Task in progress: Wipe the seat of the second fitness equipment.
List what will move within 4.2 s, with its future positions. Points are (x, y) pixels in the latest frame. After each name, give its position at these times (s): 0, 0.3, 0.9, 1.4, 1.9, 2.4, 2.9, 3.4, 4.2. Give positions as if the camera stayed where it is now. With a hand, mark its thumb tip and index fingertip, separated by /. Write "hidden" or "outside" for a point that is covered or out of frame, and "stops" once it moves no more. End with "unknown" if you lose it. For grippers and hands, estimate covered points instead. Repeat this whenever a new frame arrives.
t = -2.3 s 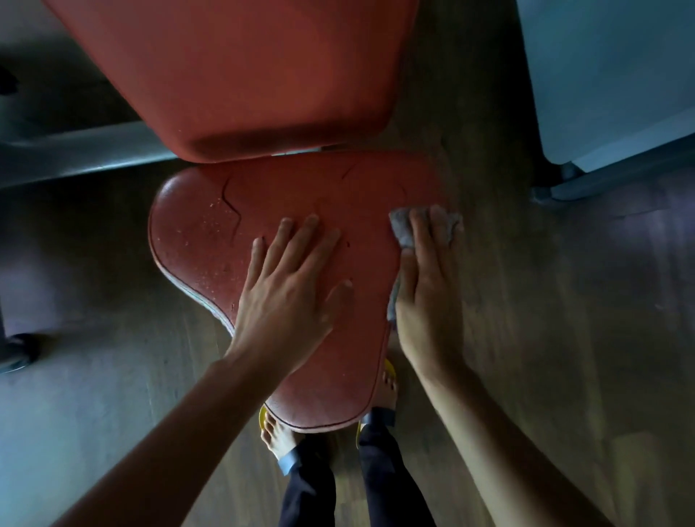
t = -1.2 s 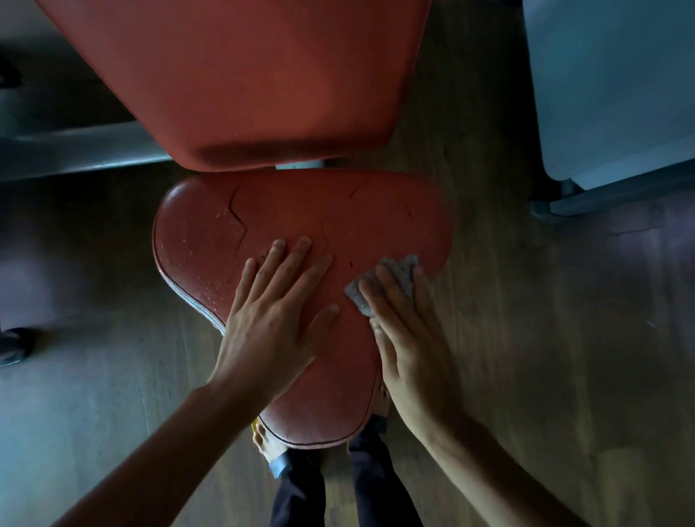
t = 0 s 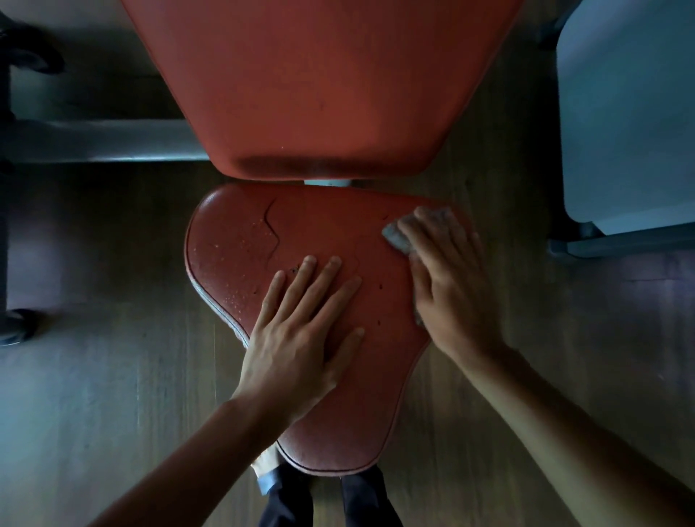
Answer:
grey cleaning cloth: (410, 239) (388, 236) (384, 220) (363, 230) (350, 319) (392, 268) (402, 248) (349, 344) (311, 314)
left hand: (356, 328)/(347, 276) (353, 327)/(345, 276) (280, 291)/(272, 251) (284, 291)/(273, 248) (286, 292)/(274, 247) (291, 292)/(278, 248) (289, 289)/(278, 246) (315, 332)/(305, 280) (314, 316)/(279, 277)
right hand: (416, 251)/(407, 219) (396, 251)/(383, 220) (391, 228)/(384, 195) (367, 246)/(367, 209) (356, 336)/(338, 297) (398, 276)/(388, 241) (410, 253)/(405, 220) (363, 263)/(360, 234) (367, 246)/(373, 207)

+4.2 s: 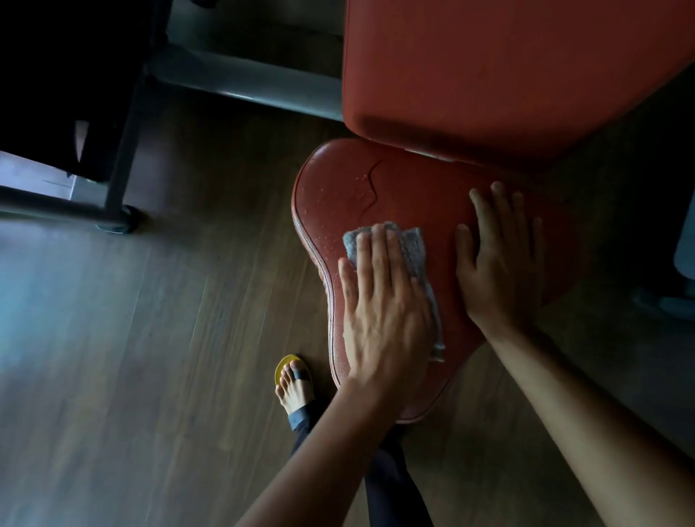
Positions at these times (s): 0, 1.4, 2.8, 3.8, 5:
grey cleaning cloth: (404, 272) (346, 181) (384, 184) (378, 234) (386, 252)
left hand: (409, 274)/(382, 231) (346, 182)/(330, 138) (407, 181)/(397, 133) (399, 224)/(377, 180) (406, 246)/(401, 196)
right hand: (470, 227)/(486, 191) (445, 221)/(470, 187) (450, 221)/(474, 187) (453, 222)/(480, 187) (461, 223)/(472, 185)

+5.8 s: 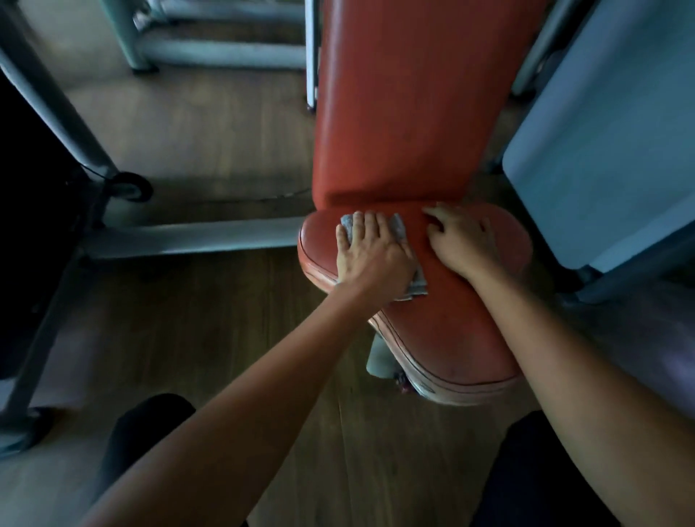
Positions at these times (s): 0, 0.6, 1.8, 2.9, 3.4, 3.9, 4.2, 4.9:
grey cleaning cloth: (386, 248) (324, 242) (326, 252) (349, 276) (387, 317) (376, 299) (385, 304) (359, 282)
left hand: (400, 238)/(378, 209) (320, 237)/(311, 208) (292, 230)/(315, 222) (341, 264)/(300, 264) (383, 304)/(338, 285) (372, 289)/(327, 268) (378, 292)/(336, 265) (370, 277)/(319, 259)
right hand: (429, 225)/(422, 208) (365, 211)/(351, 204) (364, 240)/(355, 220) (417, 323)/(411, 296) (449, 317)/(420, 298) (445, 319)/(422, 299) stops

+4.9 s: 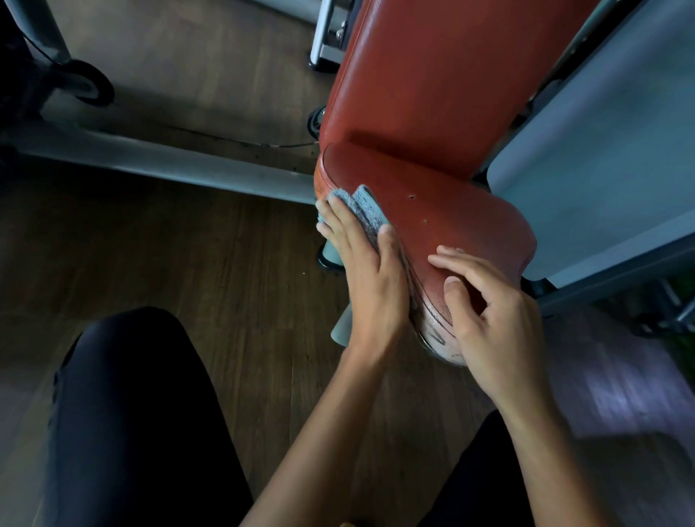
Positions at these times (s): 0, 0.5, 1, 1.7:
left hand: (384, 222)/(330, 192) (364, 216)/(319, 185) (386, 213)/(334, 187) (387, 209)/(330, 189)

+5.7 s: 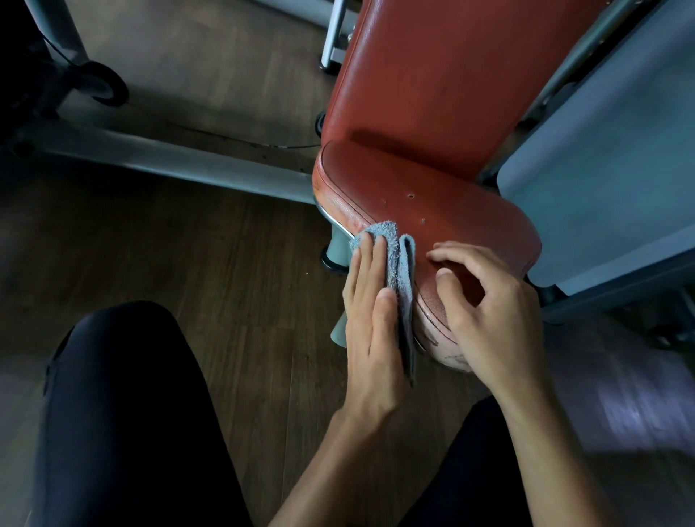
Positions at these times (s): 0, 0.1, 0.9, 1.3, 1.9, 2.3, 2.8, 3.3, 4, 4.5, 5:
grey cleaning cloth: (395, 272) (397, 271) (395, 250) (394, 243) (406, 266) (401, 249) (416, 285) (403, 260) (417, 287) (449, 312) (485, 350)
left hand: (381, 286)/(372, 241) (385, 287)/(372, 242) (409, 262)/(367, 224) (402, 248)/(363, 211) (421, 281)/(382, 239) (408, 261)/(370, 225) (429, 293)/(388, 247) (411, 265)/(369, 227) (427, 275)/(411, 235) (480, 308)/(412, 262) (518, 370)/(439, 323)
right hand: (448, 270)/(432, 253) (449, 269)/(433, 252) (447, 268)/(429, 239) (441, 273)/(429, 239) (445, 269)/(430, 241) (443, 268)/(429, 238) (447, 268)/(429, 239) (451, 254)/(439, 235) (458, 264)/(437, 250) (464, 271)/(443, 253) (467, 262)/(443, 247)

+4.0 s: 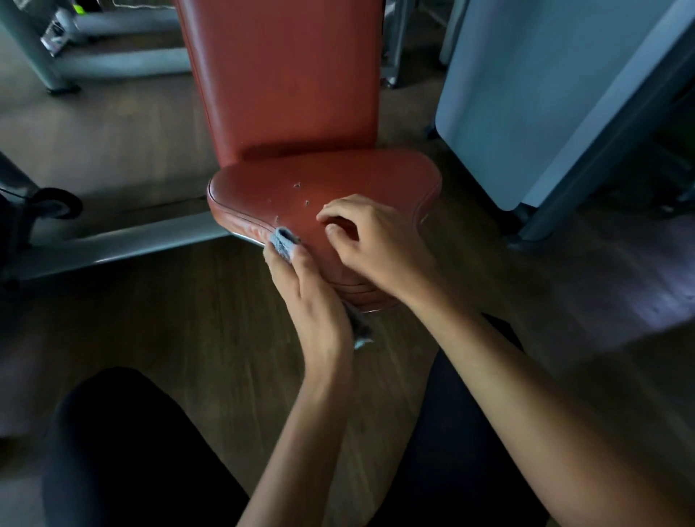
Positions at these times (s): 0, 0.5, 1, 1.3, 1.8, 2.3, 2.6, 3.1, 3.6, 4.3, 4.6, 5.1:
grey cleaning cloth: (299, 261) (320, 269) (338, 288) (322, 286) (291, 288) (308, 259) (312, 251) (316, 243) (368, 305) (304, 293) (321, 291) (309, 292)
left hand: (296, 247)/(278, 221) (322, 256)/(286, 242) (364, 292)/(298, 282) (343, 280)/(285, 266) (381, 232)/(342, 212) (295, 159)/(311, 164) (313, 168)/(325, 175) (311, 187)/(325, 173) (381, 232)/(405, 218) (374, 241)/(413, 219) (374, 243)/(405, 226) (367, 254)/(400, 242)
right hand: (331, 227)/(317, 223) (341, 230)/(324, 223) (338, 222)/(320, 218) (337, 222)/(318, 217) (371, 189)/(349, 180) (315, 180)/(317, 184) (286, 226)/(305, 201) (295, 227)/(334, 204) (404, 297)/(438, 281) (341, 295)/(391, 294) (361, 290)/(411, 290) (339, 293)/(390, 284)

